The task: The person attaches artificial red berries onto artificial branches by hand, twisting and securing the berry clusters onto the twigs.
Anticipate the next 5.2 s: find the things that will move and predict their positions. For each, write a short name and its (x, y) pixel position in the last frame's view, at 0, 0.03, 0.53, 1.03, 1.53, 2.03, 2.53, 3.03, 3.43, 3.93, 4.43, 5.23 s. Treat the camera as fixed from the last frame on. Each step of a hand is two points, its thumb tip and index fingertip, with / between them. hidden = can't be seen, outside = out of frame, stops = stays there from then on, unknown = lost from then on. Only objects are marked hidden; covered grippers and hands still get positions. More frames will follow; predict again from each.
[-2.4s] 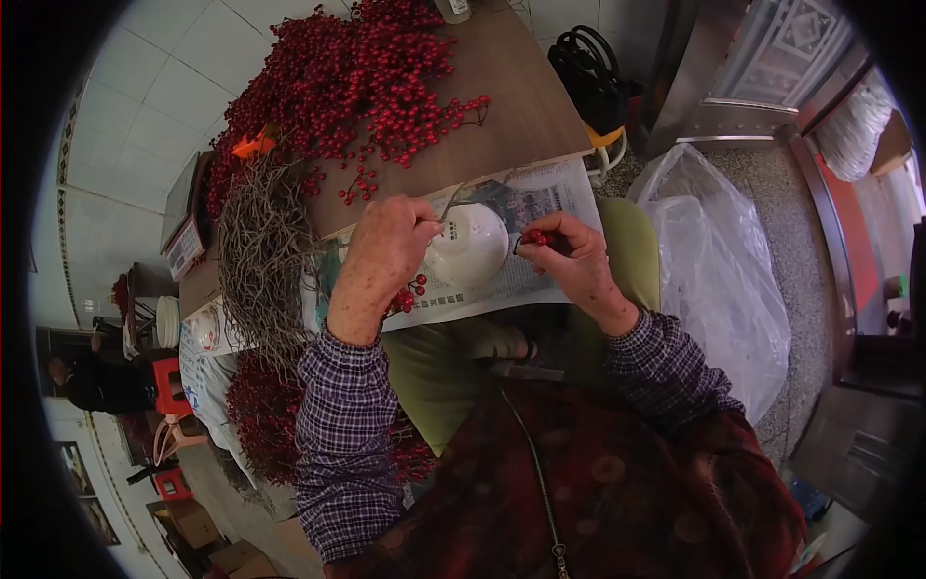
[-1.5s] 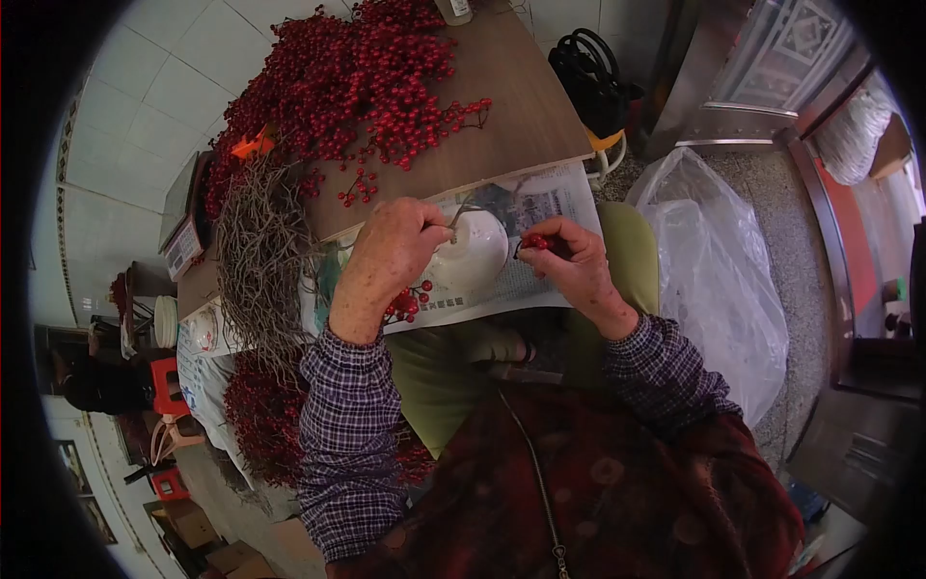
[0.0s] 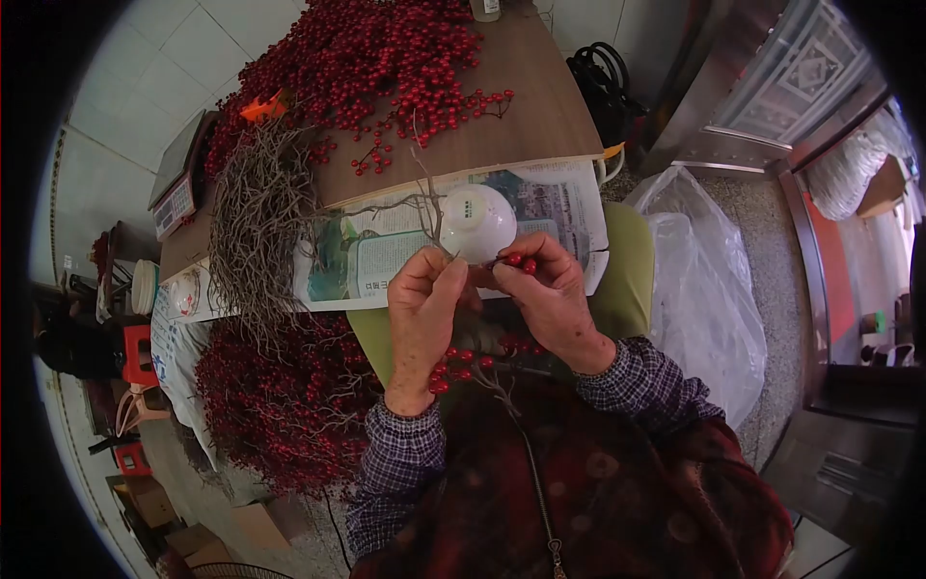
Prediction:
brown artificial branch: (451, 258) (451, 258) (451, 260) (452, 259) (455, 259) (459, 263) (459, 267) (460, 269) (462, 272) (465, 272) (449, 268) (438, 323)
red berry cluster: (519, 262) (519, 262) (516, 262) (517, 263) (517, 264) (516, 267) (512, 270) (509, 272) (508, 272) (506, 273) (492, 268) hidden
left hand: (460, 262)/(457, 282) (459, 262)/(456, 283) (462, 264)/(459, 284) (462, 267)/(463, 284) (466, 267)/(470, 269) (469, 269)/(466, 282) (464, 274)/(453, 285) (465, 278)/(454, 279) (466, 282)/(455, 283) (468, 278)/(456, 284) (452, 273)/(449, 288) (472, 321)/(450, 263)
right hand: (501, 272)/(504, 256) (501, 273)/(504, 257) (498, 272)/(498, 254) (498, 270)/(501, 255) (498, 271)/(499, 255) (499, 272)/(501, 259) (491, 275)/(496, 266) (488, 277)/(495, 269) (486, 278)/(493, 271) (485, 279)/(492, 272) (478, 278)/(475, 265) (451, 306)/(447, 295)

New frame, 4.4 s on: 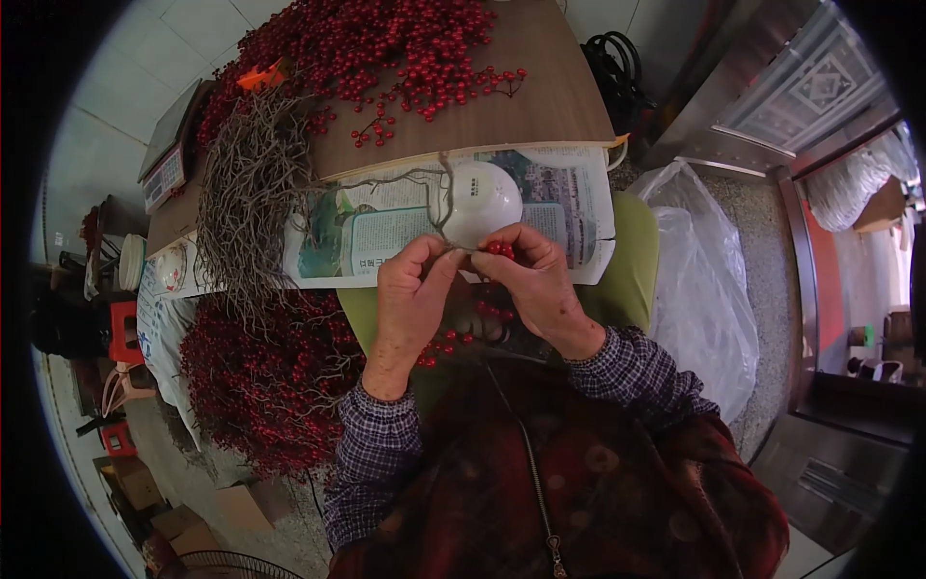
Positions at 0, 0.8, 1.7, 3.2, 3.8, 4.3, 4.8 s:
brown artificial branch: (454, 248) (442, 306) (414, 230) (460, 175) (468, 175) (474, 167) (471, 163)
red berry cluster: (508, 81) (508, 81) (518, 97) (578, 109) (595, 120) stops
left hand: (456, 253)/(453, 268) (479, 306)/(457, 241) (424, 240)/(429, 246) (474, 190)/(472, 200) (474, 193)/(460, 193) (477, 183)/(468, 179) (475, 173)/(463, 174)
right hand: (484, 260)/(482, 245) (458, 289)/(454, 277) (526, 109)/(525, 101) (589, 109)/(578, 103) (600, 120)/(596, 117) stops

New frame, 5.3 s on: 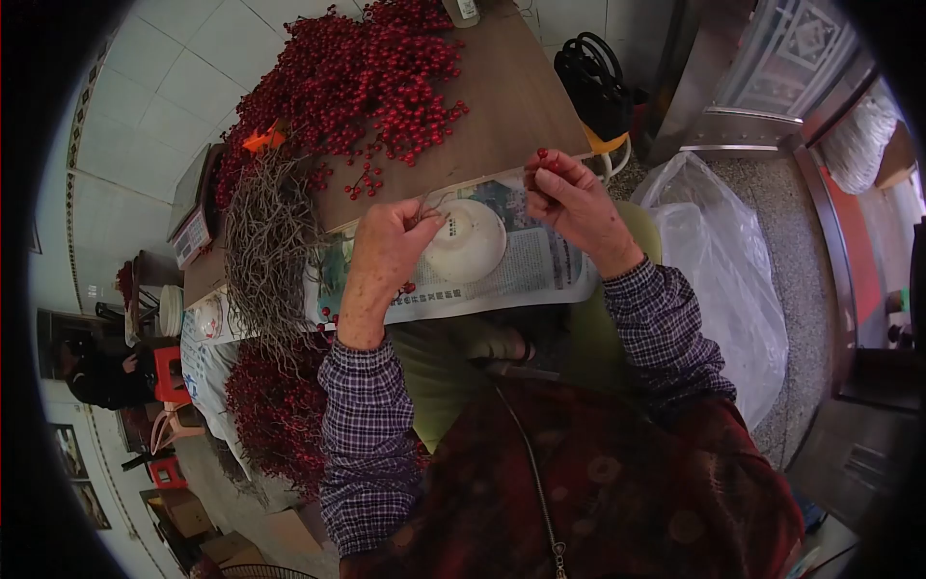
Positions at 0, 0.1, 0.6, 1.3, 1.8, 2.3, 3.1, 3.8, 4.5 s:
brown artificial branch: (420, 219) (414, 228) (416, 297) (417, 312) (420, 313) (422, 312) (424, 313) (425, 311) (429, 307)
red berry cluster: (537, 168) (520, 190) (485, 278) (485, 296) stops
left hand: (437, 222)/(429, 225) (436, 230)/(432, 234) (442, 295)/(447, 299) (444, 311)/(445, 314) (447, 313)/(448, 316) (449, 312)/(450, 318) (448, 312)/(452, 312) (450, 310)/(455, 308) (454, 300)/(458, 303)
right hand: (545, 170)/(536, 167) (529, 191)/(519, 190) (476, 265)/(464, 266) (474, 275)/(456, 282) (476, 276)/(460, 285) (471, 277)/(458, 284) (471, 280)/(453, 280) (467, 282)/(457, 281) (467, 277)/(462, 275)

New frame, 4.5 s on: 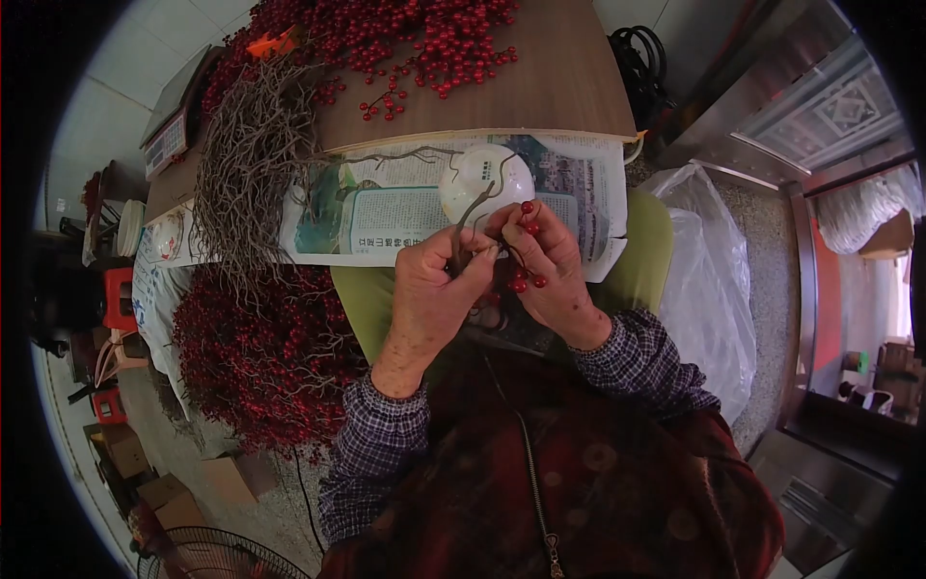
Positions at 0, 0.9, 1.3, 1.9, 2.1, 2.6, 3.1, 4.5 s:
brown artificial branch: (456, 253) (434, 257) (449, 288) (407, 273) (395, 289) (341, 263) (296, 289) hidden
red berry cluster: (525, 252) (503, 229) (492, 233) (469, 221) (364, 179) (233, 197) (202, 239) hidden
left hand: (488, 251)/(491, 255) (458, 264)/(459, 265) (466, 287)/(457, 284) (441, 280)/(446, 277) (380, 247)/(390, 244) (272, 228)/(291, 218) (233, 266)/(252, 253) (239, 365)/(224, 367)
right hand: (511, 227)/(505, 225) (553, 213)/(531, 187) (505, 284)/(488, 265) (611, 233)/(608, 233) (555, 270)/(550, 281) (488, 268)/(477, 268) (446, 278)/(435, 246) (471, 282)/(483, 307)

